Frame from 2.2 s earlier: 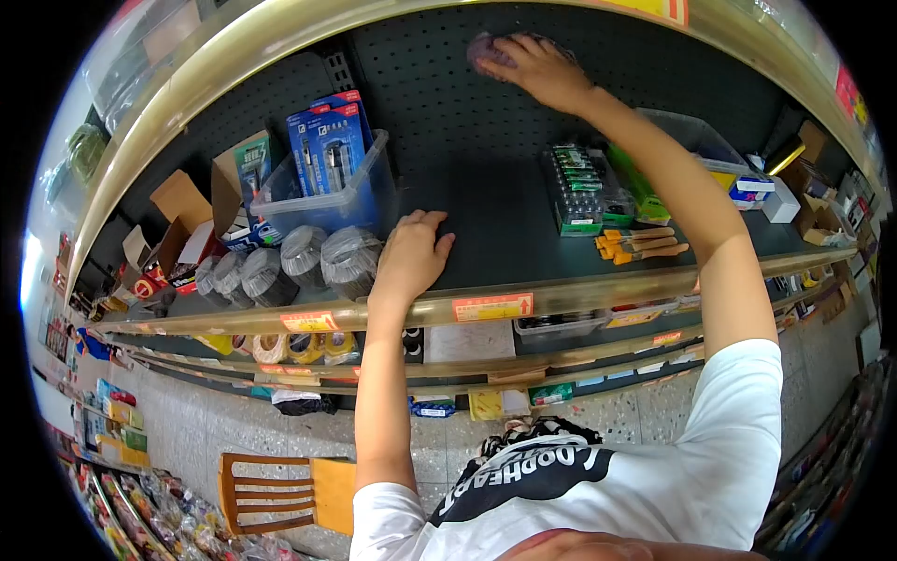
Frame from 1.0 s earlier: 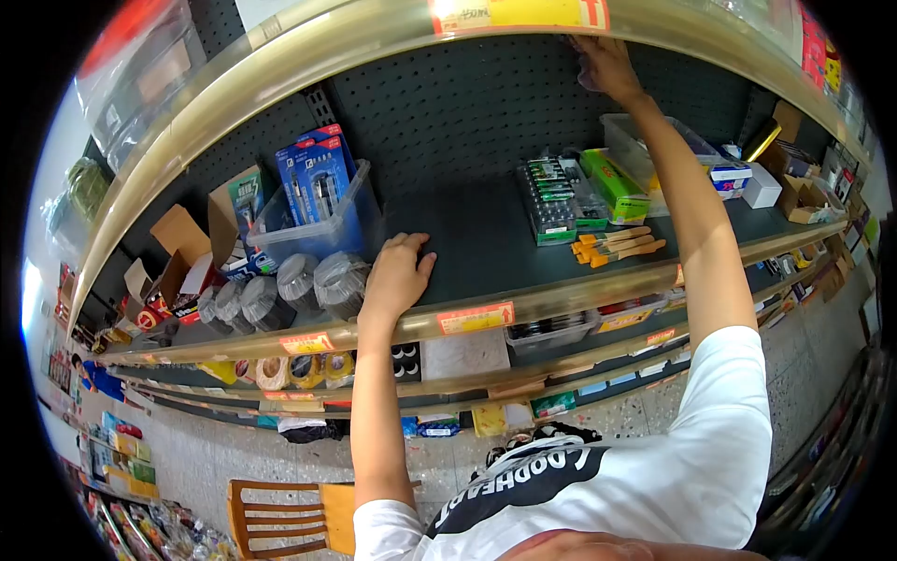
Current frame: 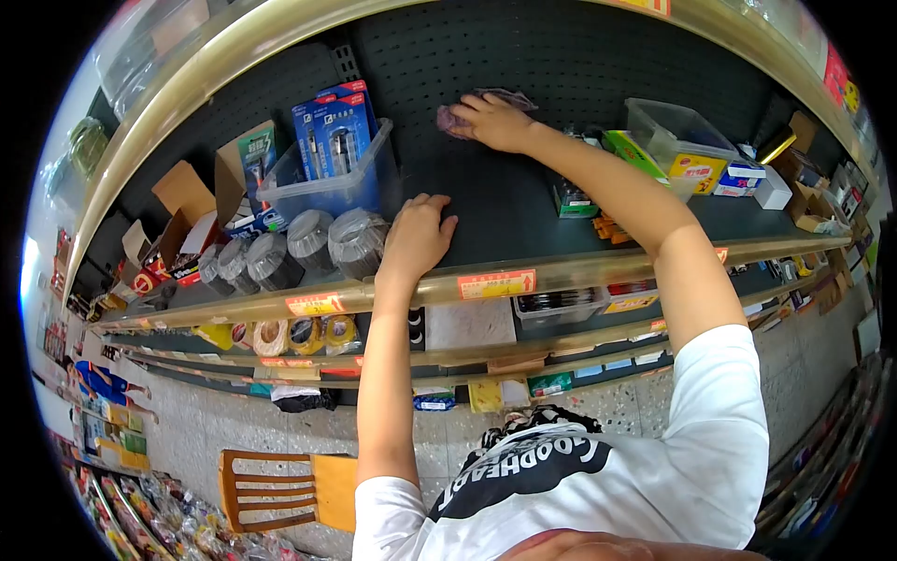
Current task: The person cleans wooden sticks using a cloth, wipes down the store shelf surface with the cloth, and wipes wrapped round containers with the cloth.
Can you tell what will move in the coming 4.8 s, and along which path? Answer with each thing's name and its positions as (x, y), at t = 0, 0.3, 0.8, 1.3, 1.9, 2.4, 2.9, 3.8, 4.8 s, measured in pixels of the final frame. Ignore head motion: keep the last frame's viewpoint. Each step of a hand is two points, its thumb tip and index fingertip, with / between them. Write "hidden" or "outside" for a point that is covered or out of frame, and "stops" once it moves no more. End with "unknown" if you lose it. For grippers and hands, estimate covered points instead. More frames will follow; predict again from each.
purple cleaning cloth: (465, 118) (465, 141) (433, 167) (456, 201) (506, 212) (708, 296) (666, 379) (739, 233) (735, 233)
left hand: (451, 217)/(444, 199) (450, 217)/(444, 200) (450, 212)/(445, 199) (471, 212)/(454, 189) (459, 213)/(455, 194) (447, 292)/(449, 278) (472, 330)/(473, 318) (558, 312)/(562, 297) (382, 245)/(319, 254)
right hand: (472, 133)/(453, 127) (476, 163)/(463, 159) (447, 183)/(414, 178) (478, 218)/(456, 216) (541, 229)/(489, 217) (709, 308)/(720, 260) (680, 369)/(686, 348) (747, 226)/(737, 204) (743, 223)/(736, 203)

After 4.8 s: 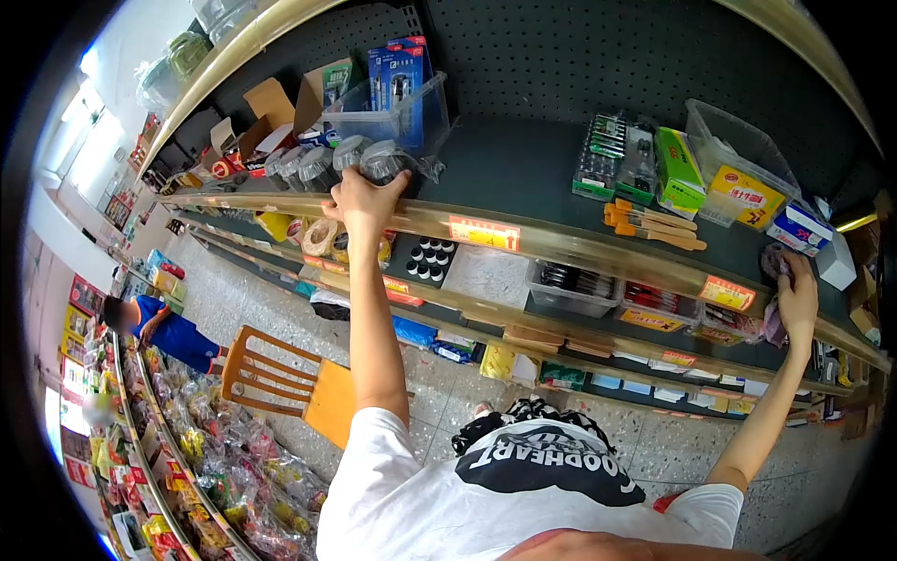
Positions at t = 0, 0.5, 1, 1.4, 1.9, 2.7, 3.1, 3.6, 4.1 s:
purple cleaning cloth: (775, 285) (710, 214) (520, 141) (443, 214) (381, 323) (417, 338) (425, 327) (396, 363) (400, 334)
round black container in loose plastic wrap: (384, 167) (457, 172) (462, 175) stops
left hand: (407, 176)/(355, 172) (463, 195)/(422, 157) (459, 194)/(416, 152) (457, 293)/(410, 224) (349, 308)/(352, 298) (376, 323)/(383, 325) (432, 354)/(423, 336) (380, 332)/(387, 331) (365, 316)/(374, 305)
right hand: (788, 277)/(786, 251) (732, 223)/(721, 179) (523, 122)/(512, 100) (454, 183)/(441, 160) (391, 304)/(385, 306) (427, 306)/(415, 317) (424, 300)/(417, 302) (426, 305)/(434, 293) (416, 338)/(408, 323)

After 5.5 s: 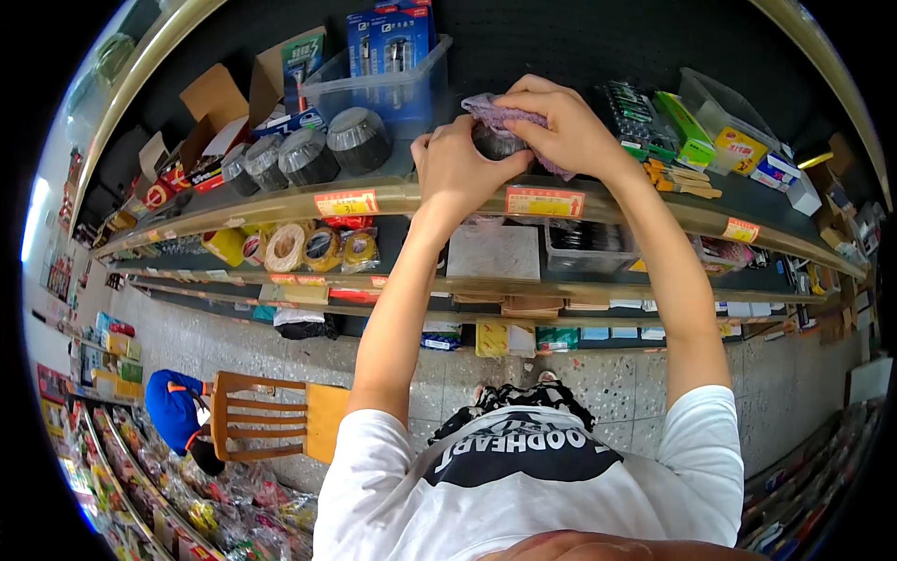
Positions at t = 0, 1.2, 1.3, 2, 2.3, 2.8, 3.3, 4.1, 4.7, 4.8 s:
purple cleaning cloth: (507, 119) (521, 124) (531, 128) (571, 106) (499, 114) (513, 126) (539, 136) (543, 101) (521, 128) (525, 132)
round black container in loose plastic wrap: (498, 140) (493, 146) (493, 145) (494, 132) (480, 140) (484, 127) (504, 118) stops
left hand: (527, 159)/(478, 124) (523, 159)/(479, 129) (526, 159)/(479, 125) (505, 161)/(465, 114) (507, 156)/(490, 104) (505, 161)/(484, 100) (510, 153)/(473, 105) (494, 113)/(482, 96) (493, 142)/(492, 104) (495, 142)/(493, 103)
right hand: (510, 123)/(495, 103) (527, 132)/(503, 112) (544, 137)/(518, 117) (580, 115)/(557, 89) (517, 132)/(487, 120) (533, 157)/(508, 150) (564, 153)/(535, 151) (564, 119)/(530, 100) (552, 151)/(519, 142) (553, 155)/(520, 148)

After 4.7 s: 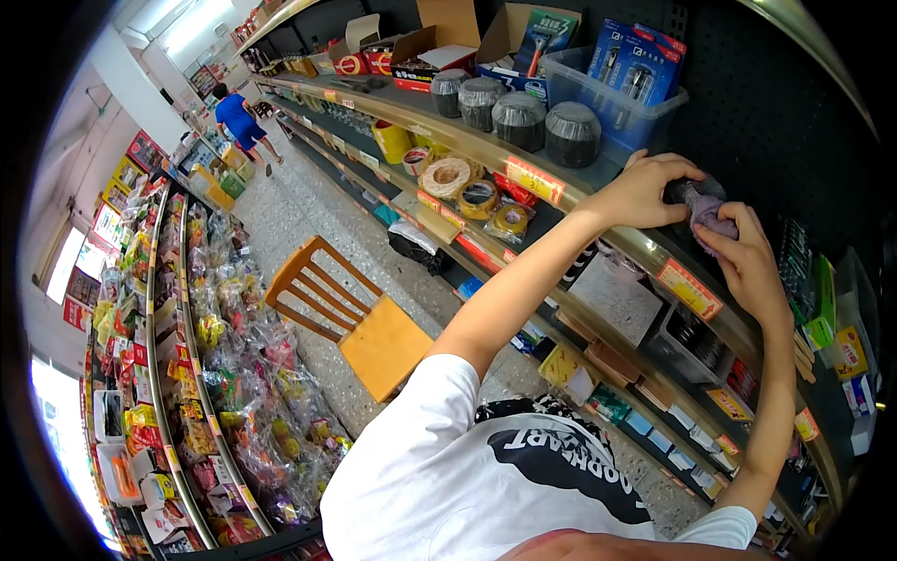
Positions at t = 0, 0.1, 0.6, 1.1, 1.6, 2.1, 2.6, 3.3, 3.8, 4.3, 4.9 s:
purple cleaning cloth: (711, 217) (711, 223) (730, 244) (744, 202) (706, 210) (719, 231) (736, 246) (771, 256) (795, 338) stops
round black container in loose plastic wrap: (692, 196) (695, 196) (701, 202) (700, 205) (690, 192) (706, 202) (706, 204) (706, 203) (735, 201) (759, 200) (760, 196)
left hand: (683, 214)/(699, 180) (684, 215)/(700, 181) (686, 216)/(696, 177) (690, 227)/(705, 170) (672, 213)/(705, 177) (677, 217)/(710, 177) (683, 226)/(712, 175) (686, 224)/(710, 176) (718, 217)/(738, 173) (743, 213)/(761, 170) (695, 170)/(690, 138)
right hand: (722, 254)/(703, 229) (720, 258)/(701, 234) (736, 262)/(718, 240) (744, 227)/(733, 194) (710, 241)/(697, 223) (725, 260)/(709, 246) (729, 265)/(722, 240) (766, 278)/(765, 248) (782, 358)/(796, 329) stops

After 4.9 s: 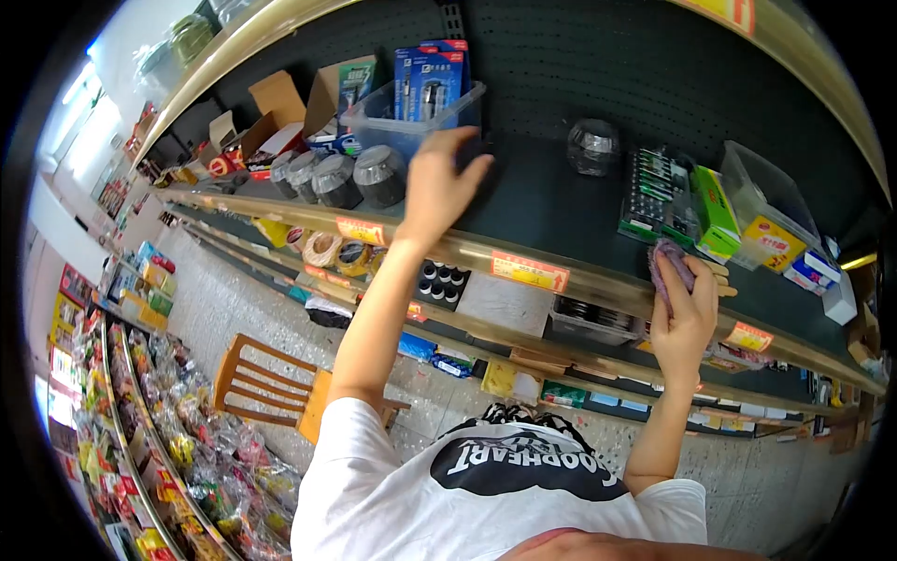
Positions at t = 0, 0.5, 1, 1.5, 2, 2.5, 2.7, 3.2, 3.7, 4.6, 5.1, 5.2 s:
purple cleaning cloth: (670, 269) (669, 271) (675, 268) (554, 174) (480, 174) (530, 196) (550, 198) (493, 176) (527, 196) (461, 190) (545, 195) (547, 184)
round black plastic-wrapped container: (380, 175) (383, 172) (387, 171) (466, 185) (473, 190) (480, 188) (481, 187) (476, 194) (477, 192) (466, 204) (480, 189) (484, 189)
left hand: (487, 159)/(471, 131) (400, 186)/(349, 160) (402, 189)/(361, 154) (470, 213)/(454, 158) (481, 219)/(456, 145) (482, 221)/(451, 143) (482, 219)/(452, 142) (483, 219)/(454, 142) stops
right hand: (665, 296)/(663, 257) (666, 295)/(661, 258) (672, 288)/(669, 248) (561, 204)/(540, 167) (470, 177)/(448, 161) (528, 202)/(500, 188) (549, 199)/(520, 182) (482, 177)/(458, 162) (521, 208)/(493, 187) (482, 220)/(457, 210) (558, 214)/(531, 202) (561, 205)/(534, 190)

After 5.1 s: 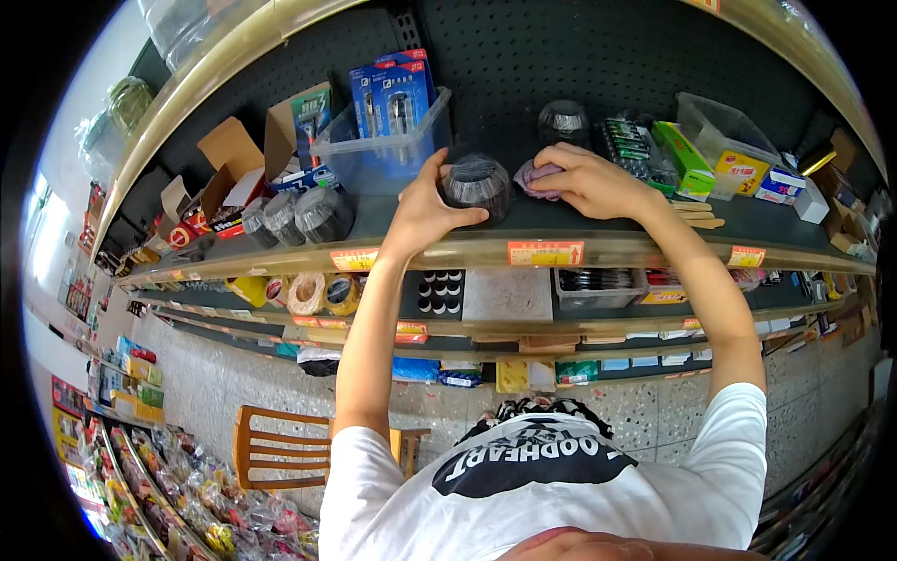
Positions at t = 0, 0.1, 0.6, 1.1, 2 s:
purple cleaning cloth: (541, 178) (541, 167) (458, 176) (483, 184) (566, 196)
left hand: (483, 215)/(442, 152) (485, 214)/(442, 148) (482, 217)/(442, 142) (488, 220)/(453, 150) (434, 199)/(394, 152)
right hand: (557, 193)/(530, 188) (559, 184)/(532, 175) (480, 195)/(453, 187) (509, 206)/(480, 197) (561, 191)/(538, 172)

